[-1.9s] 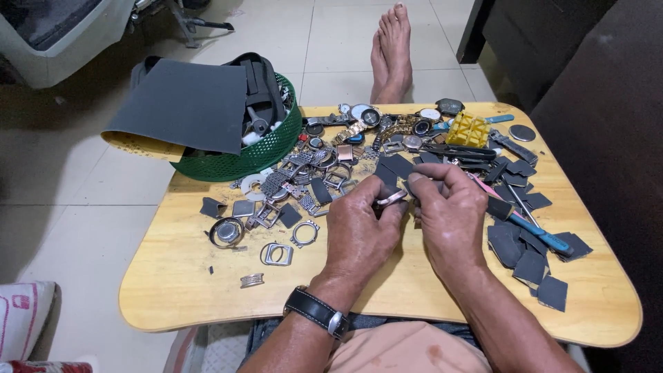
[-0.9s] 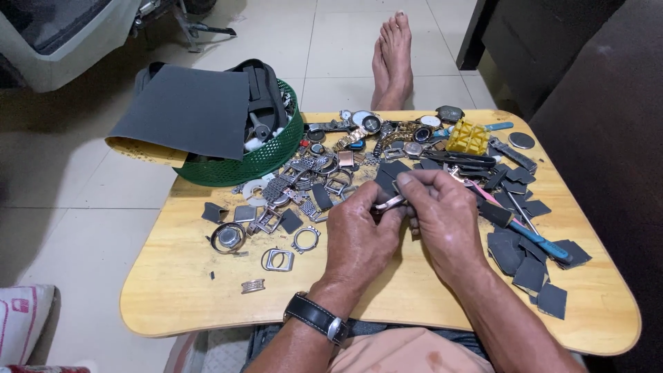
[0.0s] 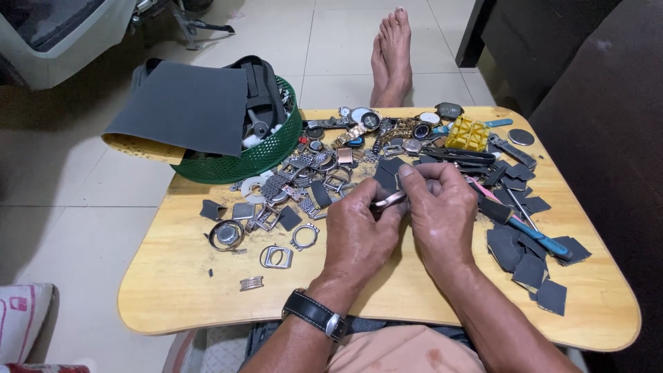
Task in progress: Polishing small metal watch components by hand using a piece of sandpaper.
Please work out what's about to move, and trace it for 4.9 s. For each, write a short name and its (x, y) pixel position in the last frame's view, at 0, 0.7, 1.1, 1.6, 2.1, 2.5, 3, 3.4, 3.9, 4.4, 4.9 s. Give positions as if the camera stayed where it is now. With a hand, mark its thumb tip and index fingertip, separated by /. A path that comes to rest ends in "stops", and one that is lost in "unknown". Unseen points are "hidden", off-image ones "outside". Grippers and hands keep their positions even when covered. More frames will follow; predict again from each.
left hand: (397, 210)/(396, 205) (398, 209)/(393, 207) (405, 214)/(404, 210) (403, 208)/(400, 205) (403, 210)/(403, 205) (397, 209)/(402, 205) (399, 205)/(404, 197) (392, 192)/(400, 196) (395, 199)/(405, 191) (395, 198)/(404, 190) (391, 195)/(399, 187)
right hand: (405, 168)/(411, 169) (402, 176)/(411, 178) (402, 168)/(408, 168) (405, 168)/(412, 168) (408, 171)/(410, 175) (411, 174)/(408, 175) (417, 171)/(413, 170) (409, 176)/(400, 177) (416, 173)/(416, 169) (421, 174)/(420, 171) (415, 175)/(416, 171)

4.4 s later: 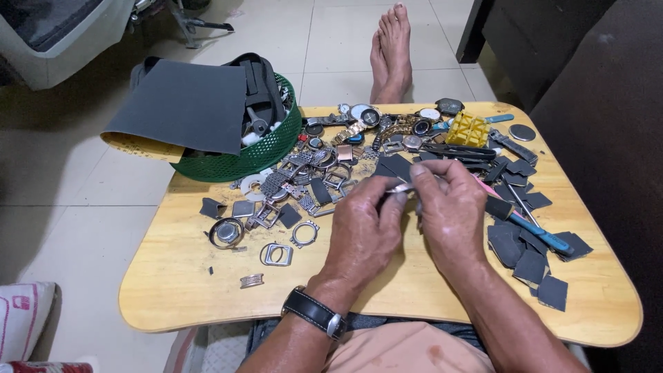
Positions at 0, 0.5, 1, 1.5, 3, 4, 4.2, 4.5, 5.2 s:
silver metal watch case: (399, 189) (393, 185) (396, 188) (398, 189) (386, 183) (394, 186) stops
right hand: (422, 171)/(421, 167) (416, 172)/(417, 167) (419, 169)/(418, 167) (419, 168)/(418, 166) (405, 173)/(407, 169) (411, 170)/(413, 165) (412, 171)/(413, 166) (412, 168)/(413, 163) (412, 165)/(412, 164)

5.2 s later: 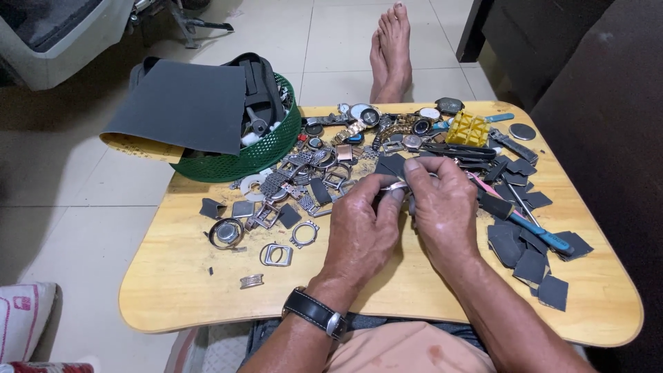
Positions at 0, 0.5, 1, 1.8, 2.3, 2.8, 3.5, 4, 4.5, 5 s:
small dark sandpaper piece: (405, 178) (410, 176) (407, 176) (409, 181) (403, 187) (409, 181) (398, 190) (404, 191) (418, 180) (409, 181)
left hand: (395, 194)/(403, 187) (397, 194)/(405, 187) (395, 193)/(404, 186) (391, 190)/(399, 183) (385, 189)/(393, 182) (394, 194)/(402, 188) (381, 190)/(390, 183) (384, 188)/(394, 180) (383, 186)/(390, 180) (395, 191)/(404, 186)
right hand: (411, 165)/(411, 164) (424, 160)/(424, 160) (422, 161)/(423, 160) (414, 167)/(416, 169) (413, 175)/(410, 166) (419, 174)/(411, 163) (406, 181)/(394, 174) (406, 183)/(410, 163) (420, 172)/(427, 157) (411, 171)/(417, 159)

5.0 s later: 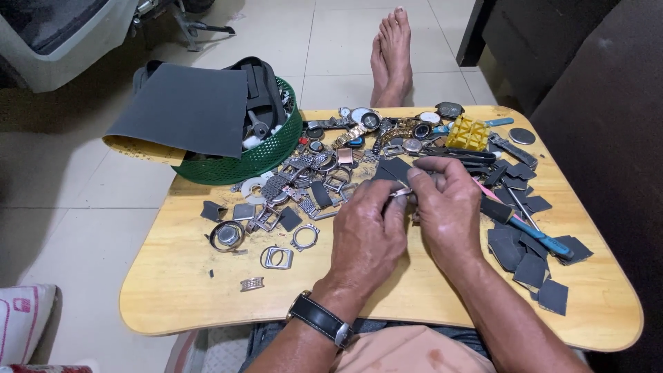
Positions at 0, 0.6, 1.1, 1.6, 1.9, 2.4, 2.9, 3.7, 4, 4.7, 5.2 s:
left hand: (396, 195)/(404, 190) (386, 191)/(395, 185) (386, 193)/(395, 187) (388, 192)/(397, 188) (389, 194)/(398, 189) (392, 196)/(401, 192) (389, 194)/(401, 189) (389, 192)/(401, 192) (388, 193)/(400, 194) (382, 188)/(394, 188) (380, 186)/(392, 188)
right hand: (412, 174)/(418, 163) (410, 179)/(415, 166) (406, 175)/(410, 169) (409, 168)/(409, 164) (407, 171)/(402, 166) (410, 170)/(409, 163) (407, 177)/(400, 165) (411, 175)/(413, 163) (409, 174)/(408, 169) (404, 183)/(402, 173) (402, 176)/(402, 169)

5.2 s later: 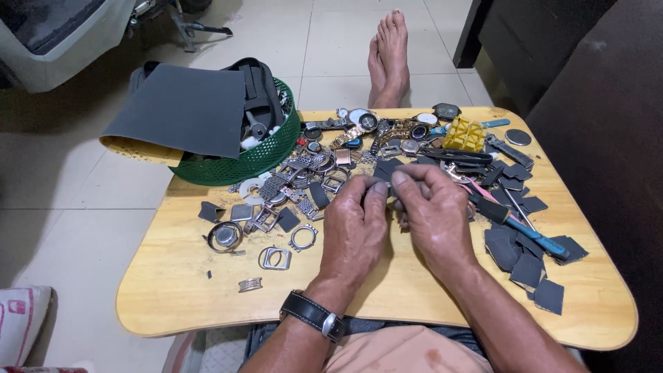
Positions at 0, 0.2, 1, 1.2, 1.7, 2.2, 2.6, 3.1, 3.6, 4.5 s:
right hand: (399, 177)/(398, 170) (405, 173)/(404, 169) (398, 183)/(394, 178) (406, 175)/(401, 170) (405, 176)/(402, 172) (407, 176)/(402, 175) (408, 171)/(406, 169) (400, 183)/(395, 181) (401, 181)/(397, 180) (396, 185)/(389, 182)

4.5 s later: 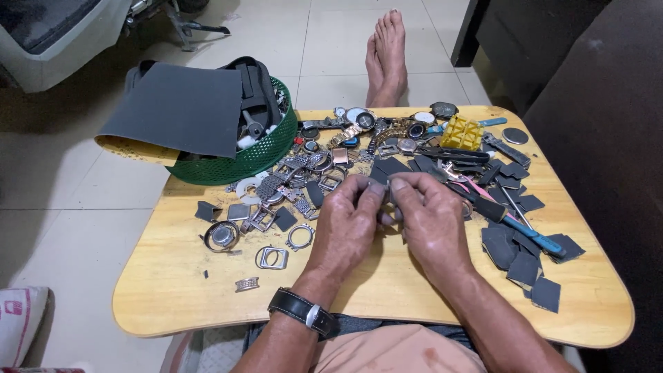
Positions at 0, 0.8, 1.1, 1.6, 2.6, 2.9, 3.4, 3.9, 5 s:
left hand: (379, 187)/(389, 196) (373, 188)/(373, 170) (379, 190)/(370, 177) (374, 188)/(381, 181) (378, 189)/(385, 186) (377, 185)/(384, 185) (378, 188)/(382, 187) (377, 187)/(384, 188) (371, 189)/(360, 168)
right hand: (395, 182)/(389, 180) (388, 181)/(387, 176) (403, 174)/(411, 167) (395, 186)/(399, 177) (404, 177)/(411, 171) (400, 180)/(409, 171) (395, 181)/(400, 170) (394, 180)/(398, 167) (400, 170)/(403, 169)

